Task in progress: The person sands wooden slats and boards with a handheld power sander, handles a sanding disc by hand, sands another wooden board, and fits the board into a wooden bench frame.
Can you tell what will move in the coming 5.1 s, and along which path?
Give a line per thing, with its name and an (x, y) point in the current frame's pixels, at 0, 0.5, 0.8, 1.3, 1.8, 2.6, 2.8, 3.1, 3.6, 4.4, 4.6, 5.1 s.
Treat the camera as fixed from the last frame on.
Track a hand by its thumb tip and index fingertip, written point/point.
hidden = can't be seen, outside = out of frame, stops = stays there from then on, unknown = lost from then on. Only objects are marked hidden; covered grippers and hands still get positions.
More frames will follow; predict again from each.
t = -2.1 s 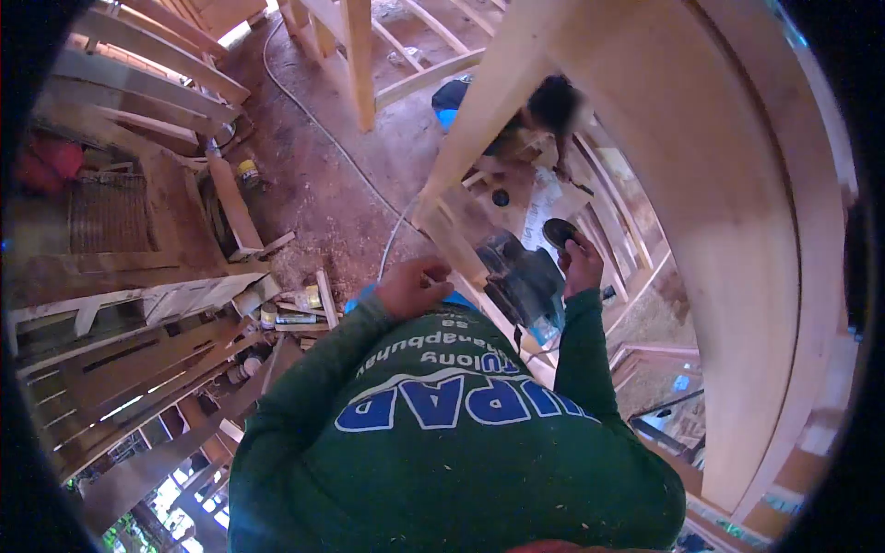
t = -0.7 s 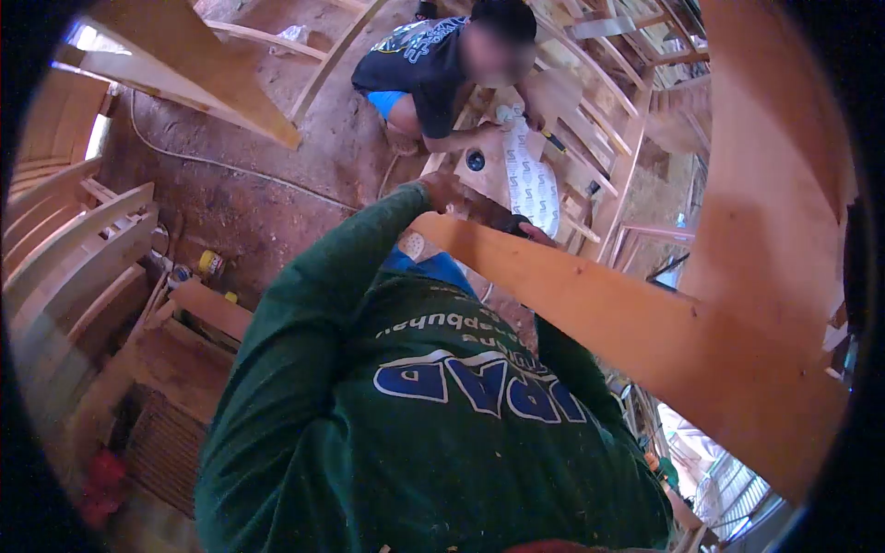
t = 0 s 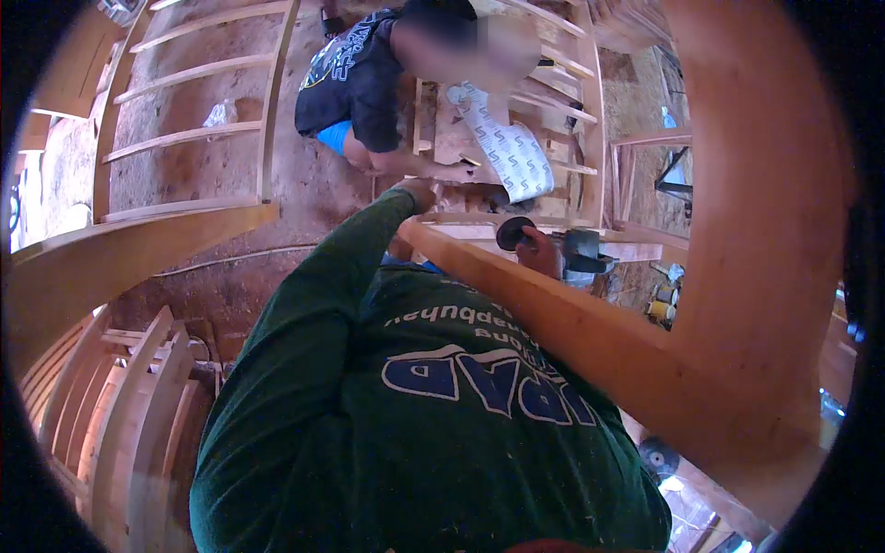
black round backing disc: (514, 232) (520, 203) (516, 222) (514, 212) (522, 213) (523, 204) (537, 200) (549, 205) (514, 181) (492, 234) hidden hidden
yellow-edged sanding disc pad: (453, 154) (453, 154) (453, 154) (453, 154) (453, 154) (453, 154) (490, 152) (487, 153) (479, 157) (453, 184) (489, 243) (515, 339)
left hand: (428, 201)/(429, 187) (437, 187)/(435, 176) (447, 192)/(443, 150) (430, 187)/(423, 167) (436, 188)/(434, 166) (441, 191)/(429, 160) (473, 167)/(447, 141) (485, 185)/(479, 171) (463, 175)/(474, 141) (421, 277)/(436, 201) (470, 404)/(517, 344) (585, 440)/(599, 414)
right hand: (516, 246)/(524, 228) (524, 217)/(530, 198) (520, 236)/(528, 217) (520, 226)/(527, 207) (525, 225)/(531, 208) (530, 217)/(536, 200) (539, 217)/(546, 202) (553, 224)/(561, 206) (520, 199)/(524, 180) (524, 221)/(520, 212) (550, 259)/(539, 250) (596, 438)/(600, 419)

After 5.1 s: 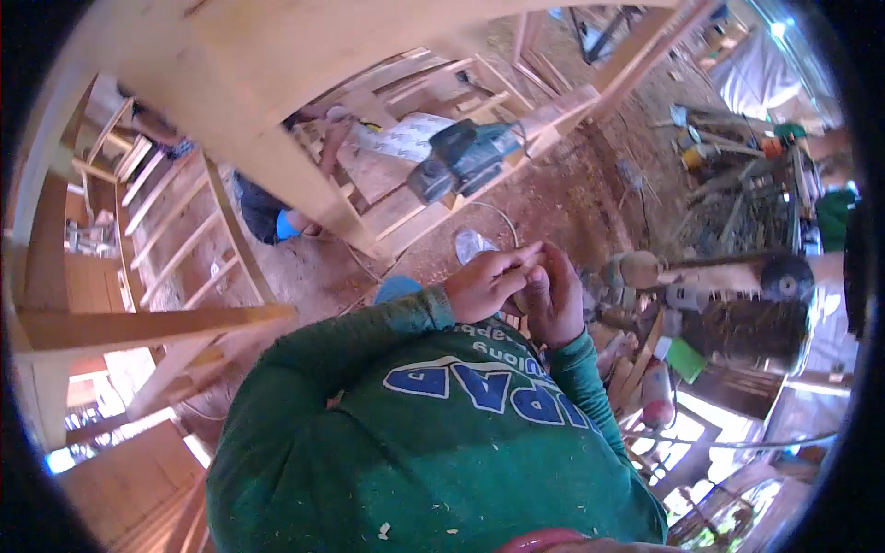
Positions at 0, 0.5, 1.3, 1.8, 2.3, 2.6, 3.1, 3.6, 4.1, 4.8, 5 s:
yellow-edged sanding disc pad: (447, 220) (683, 234) (758, 119) (769, 95) (766, 67) (760, 78) (755, 52) (737, 35) (724, 23) hidden hidden
left hand: (524, 284)/(534, 242) (633, 291)/(652, 249) (707, 172)/(711, 171) (741, 122)/(734, 127) (738, 98)/(730, 95) (729, 87)/(725, 86) (723, 67)/(718, 66) (690, 68)/(685, 68) (692, 56)/(686, 61) (674, 29)/(671, 31) (664, 11)/(662, 11)
right hand: (532, 269)/(537, 247) (657, 251)/(638, 262) (715, 128)/(716, 124) (743, 119)/(738, 116) (740, 94)/(740, 94) (740, 101)/(741, 107) (742, 67)/(744, 70) (730, 101)/(732, 108) (712, 46)/(712, 47) (711, 50)/(713, 54) (702, 33)/(706, 38)

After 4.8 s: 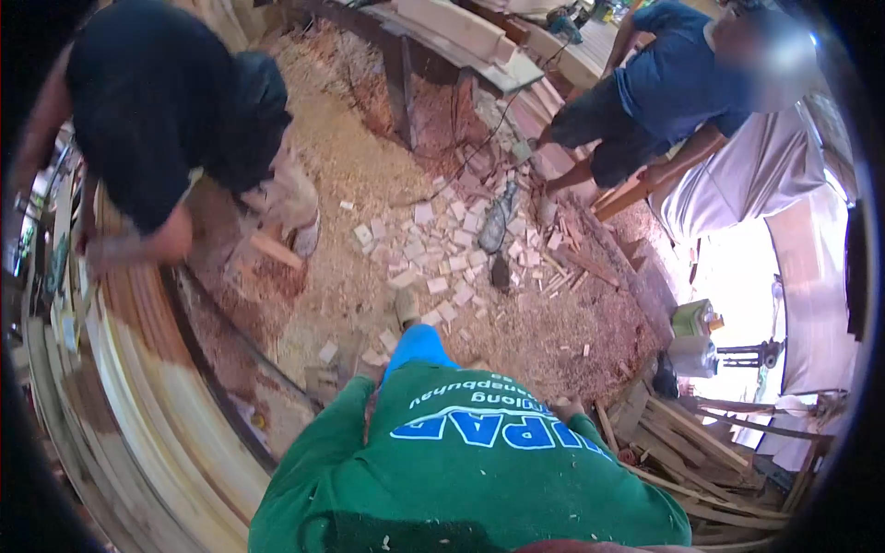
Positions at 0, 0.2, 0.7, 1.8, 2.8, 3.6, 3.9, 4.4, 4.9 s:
yellow-edged sanding disc pad: hidden hidden hidden (414, 6) (432, 30) outside stops
left hand: (390, 367)/(387, 366) (373, 274)/(374, 270) (375, 103)/(374, 105) outside outside outside outside outside outside
right hand: (542, 410)/(560, 399) (534, 337)/(558, 329) (490, 160)/(502, 154) (403, 5)/(421, 7) (420, 29)/(442, 31) outside outside outside outside

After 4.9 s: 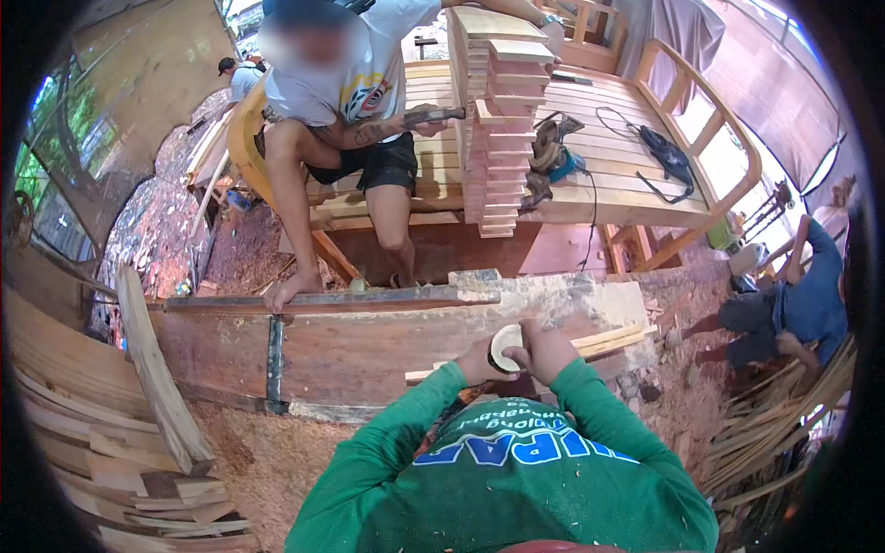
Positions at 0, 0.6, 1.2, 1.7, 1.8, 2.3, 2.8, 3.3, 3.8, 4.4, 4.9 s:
right hand: (507, 353)/(527, 334) (517, 342)/(541, 343) (517, 337)/(531, 333) (508, 363)/(516, 332) (516, 370)/(525, 345) (515, 355)/(516, 339) (511, 353)/(515, 334) (507, 346)/(532, 331) (505, 355)/(517, 336) (523, 343)/(503, 321) (501, 351)/(526, 328)

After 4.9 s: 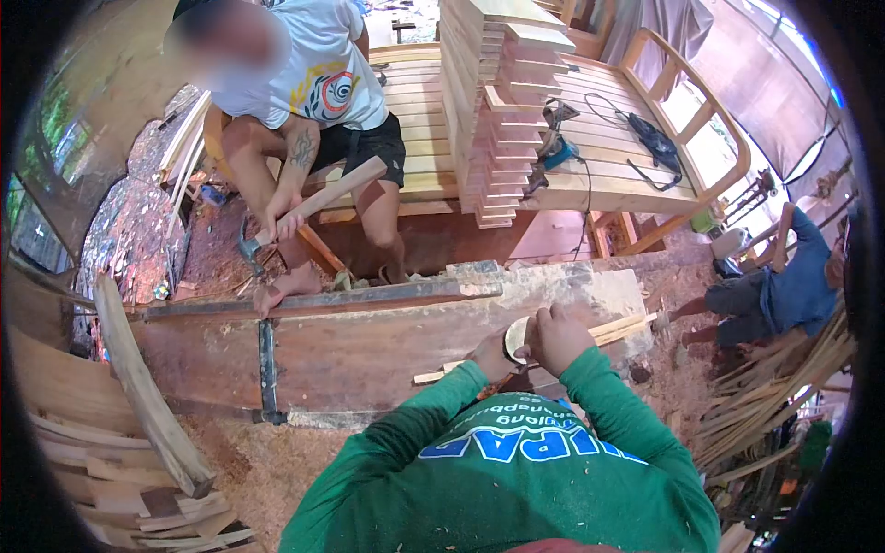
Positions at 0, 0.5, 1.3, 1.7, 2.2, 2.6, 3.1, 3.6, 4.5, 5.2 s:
yellow-edged sanding disc pad: (517, 340) (519, 339) (524, 341) (527, 342) (523, 344) (527, 343) (522, 351) (515, 336) (612, 292) (680, 274)
orange and black angle grinder: (495, 383) (490, 387) (491, 384) (497, 383) (489, 385) (494, 381) (490, 384) (487, 386) (612, 354) (674, 333)
left hand: (526, 364)/(524, 332) (531, 364)/(529, 332) (528, 356)/(527, 330) (533, 355)/(534, 331) (528, 371)/(534, 337) (535, 375)/(535, 330) (533, 370)/(535, 336) (524, 362)/(523, 334) (629, 384)/(618, 336) (649, 401)/(647, 387)
right hand: (521, 351)/(545, 326) (537, 340)/(541, 329) (535, 349)/(534, 329) (536, 351)/(535, 335) (521, 363)/(536, 328) (539, 361)/(551, 324) (521, 363)/(518, 325) (508, 346)/(515, 319) (584, 395)/(570, 363) (674, 323)/(670, 319)

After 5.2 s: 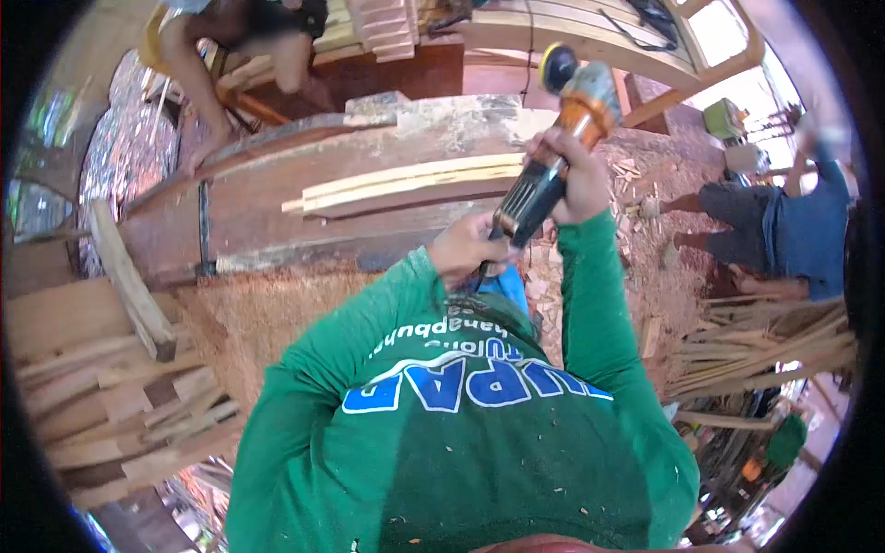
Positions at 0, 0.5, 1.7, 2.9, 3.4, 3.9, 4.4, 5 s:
yellow-edged sanding disc pad: (557, 68) (519, 115) (395, 171) (377, 171) (485, 156) (330, 184) (318, 180) (509, 156)
orange and black angle grinder: (556, 159) (504, 209) (431, 198) (411, 197) (523, 189) (361, 202) (344, 201) (542, 193)
left hand: (511, 256)/(519, 237) (437, 286)/(460, 268) (302, 214)/(301, 203) stops
right hand: (549, 139)/(548, 136) (497, 189)/(502, 185) (409, 212)/(434, 198) (390, 209)/(421, 189) (496, 193)/(520, 181) (345, 218)/(376, 200) (326, 216)/(363, 201) (520, 193)/(548, 182)

